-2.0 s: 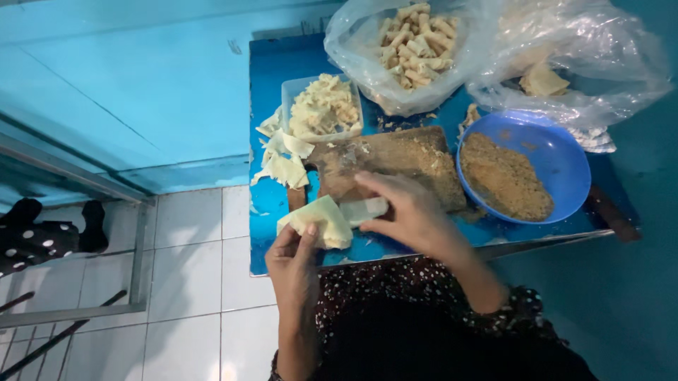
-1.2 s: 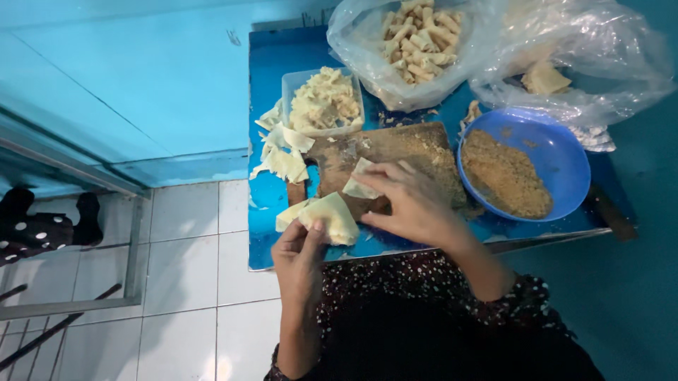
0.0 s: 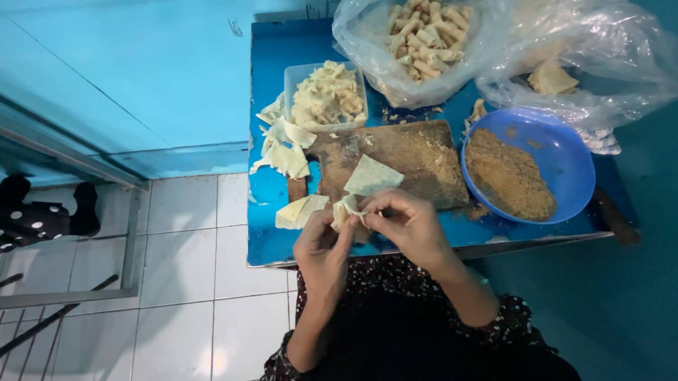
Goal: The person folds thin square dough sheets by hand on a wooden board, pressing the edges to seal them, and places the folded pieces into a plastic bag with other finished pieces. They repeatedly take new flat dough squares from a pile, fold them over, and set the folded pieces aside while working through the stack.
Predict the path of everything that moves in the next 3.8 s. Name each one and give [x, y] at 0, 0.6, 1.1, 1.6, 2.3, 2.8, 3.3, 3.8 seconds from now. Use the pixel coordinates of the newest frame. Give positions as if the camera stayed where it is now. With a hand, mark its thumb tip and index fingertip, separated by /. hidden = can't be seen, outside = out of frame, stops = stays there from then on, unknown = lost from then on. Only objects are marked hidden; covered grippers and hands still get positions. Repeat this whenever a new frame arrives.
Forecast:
stack of dough sheets: [345, 212] [311, 214] [318, 214] [348, 221] [298, 218] stops
thin dough sheet: hidden [386, 164] [364, 185] [371, 176] [371, 176] hidden hidden hidden
thin dough sheet: hidden hidden hidden [379, 208] [371, 188] [377, 188] stops
left hand: [350, 219]/[348, 216] [294, 217]/[295, 205] [311, 215]/[312, 208] [338, 223]/[337, 217] [298, 216]/[285, 194] [380, 211]/[370, 190] stops
right hand: [372, 219]/[369, 214] [399, 183]/[398, 178] [376, 208]/[369, 189] [395, 202]/[392, 193] [389, 213]/[381, 202] [378, 141]/[361, 121] [350, 118]/[340, 118] [374, 149]/[364, 139]

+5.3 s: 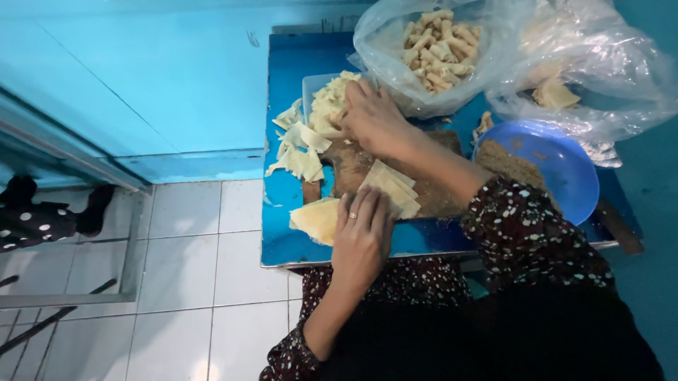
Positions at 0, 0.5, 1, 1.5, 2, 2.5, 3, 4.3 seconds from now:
left hand: [392, 216]/[383, 194] [392, 215]/[382, 194] [387, 214]/[381, 196] [357, 215]/[351, 203] [365, 218]/[354, 208] [370, 214]/[365, 213] [370, 214]/[364, 211] [386, 215]/[379, 210]
right hand: [357, 134]/[353, 133] [417, 192]/[390, 185] [434, 164]/[404, 145] [503, 196]/[493, 164] [488, 185]/[497, 163] [416, 208]/[403, 192] [420, 212]/[417, 201] [396, 214]/[398, 203]

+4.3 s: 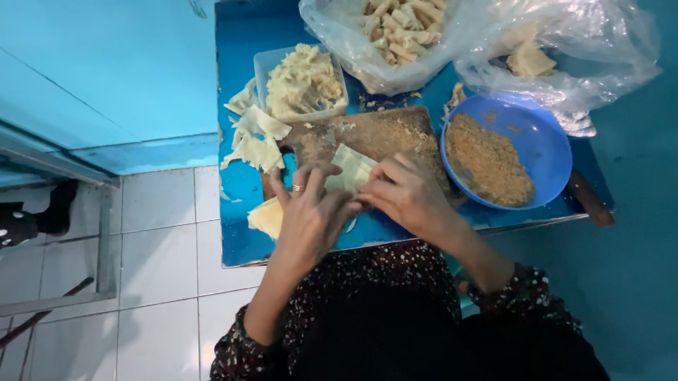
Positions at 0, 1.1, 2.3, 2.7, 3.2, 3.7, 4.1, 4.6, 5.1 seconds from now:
thin dough sheet: [354, 177] [351, 174] [356, 159] [363, 130] hidden hidden hidden hidden hidden
left hand: [353, 204]/[346, 199] [349, 186]/[340, 184] [343, 191]/[341, 173] [352, 200]/[360, 180] [323, 199]/[325, 178] [330, 190]/[321, 188] [332, 185]/[326, 185] [349, 183]/[344, 174] [344, 183]/[342, 173]
right hand: [364, 203]/[366, 191] [363, 185]/[361, 175] [355, 141]/[365, 127] [376, 137]/[379, 122] [463, 143]/[462, 130] [473, 176]/[480, 161] [357, 191]/[353, 175] [380, 182]/[386, 173] [375, 182]/[381, 168]

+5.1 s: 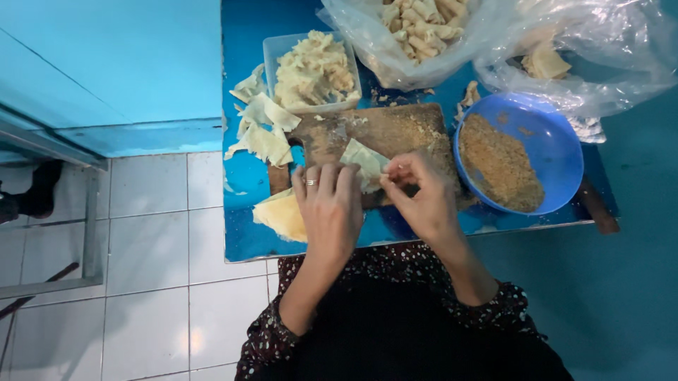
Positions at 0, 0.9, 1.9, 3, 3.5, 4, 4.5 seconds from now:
thin dough sheet: [370, 169] [370, 169] [370, 169] [370, 169] [370, 169] [396, 169] [391, 189]
thin dough sheet: [367, 167] [359, 161] [358, 154] [360, 146] hidden hidden hidden
left hand: [354, 180]/[352, 169] [352, 170]/[347, 162] [355, 173]/[353, 167] [343, 174]/[321, 155] [340, 165]/[338, 158] [374, 125]/[372, 115] [350, 169]/[346, 159]
right hand: [385, 180]/[391, 166] [371, 170]/[372, 161] [368, 167]/[373, 153] [362, 122]/[376, 113] [422, 40]/[422, 22] [481, 187]/[469, 155] [482, 189]/[483, 172]

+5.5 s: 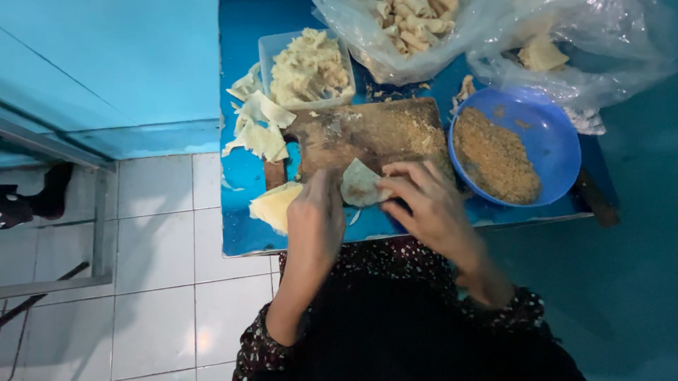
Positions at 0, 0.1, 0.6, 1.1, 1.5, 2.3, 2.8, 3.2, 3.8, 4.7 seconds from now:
stack of dough sheets: [274, 206] [274, 206] [274, 206] [274, 206] [274, 206] [274, 206] [274, 206] [287, 211] [297, 224] [351, 190]
thin dough sheet: [362, 183] [362, 183] [358, 178] [358, 181] [357, 176] [355, 170] [351, 162] [351, 166] hidden hidden
left hand: [337, 184]/[337, 177] [342, 184]/[341, 179] [348, 189]/[348, 180] [344, 207]/[348, 191] [351, 187]/[347, 177] [349, 181]/[347, 169] [290, 187]/[277, 163] [282, 212]/[264, 192] [292, 217]/[282, 207] [343, 189]/[343, 165]
right hand: [384, 205]/[382, 181] [385, 201]/[382, 186] [375, 192]/[371, 171] [367, 204]/[372, 190] [365, 188]/[371, 177] [367, 180]/[370, 171] [353, 146]/[361, 132] [355, 169]/[359, 157] [307, 219]/[287, 161] [367, 169]/[359, 133]

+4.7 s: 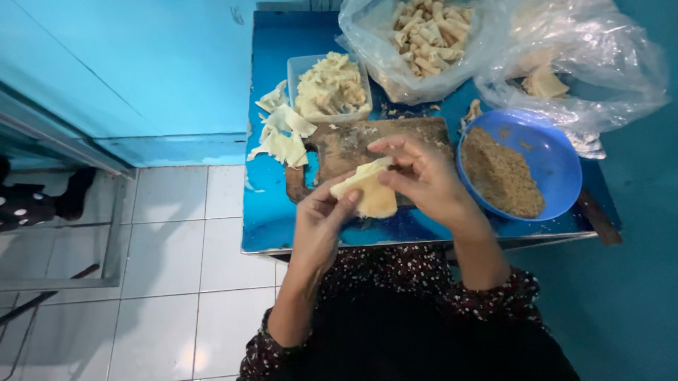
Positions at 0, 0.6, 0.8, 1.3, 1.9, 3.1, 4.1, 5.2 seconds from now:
stack of dough sheets: [368, 188] [355, 191] [342, 195] [320, 200] [347, 202] [355, 203] [332, 203] [357, 201]
thin dough sheet: hidden hidden [398, 172] [362, 167] stops
left hand: [357, 195]/[358, 173] [358, 204]/[351, 181] [339, 200]/[331, 181] [299, 209]/[305, 185] [341, 213]/[341, 189] [356, 214]/[354, 200] [318, 215]/[314, 185] [343, 220]/[340, 195]
right hand: [381, 176]/[374, 143] [377, 198]/[374, 189] [409, 163]/[404, 155] [373, 192]/[374, 171] [359, 223]/[360, 209] [374, 217]/[375, 206] [363, 223]/[364, 198] [361, 222]/[362, 211]

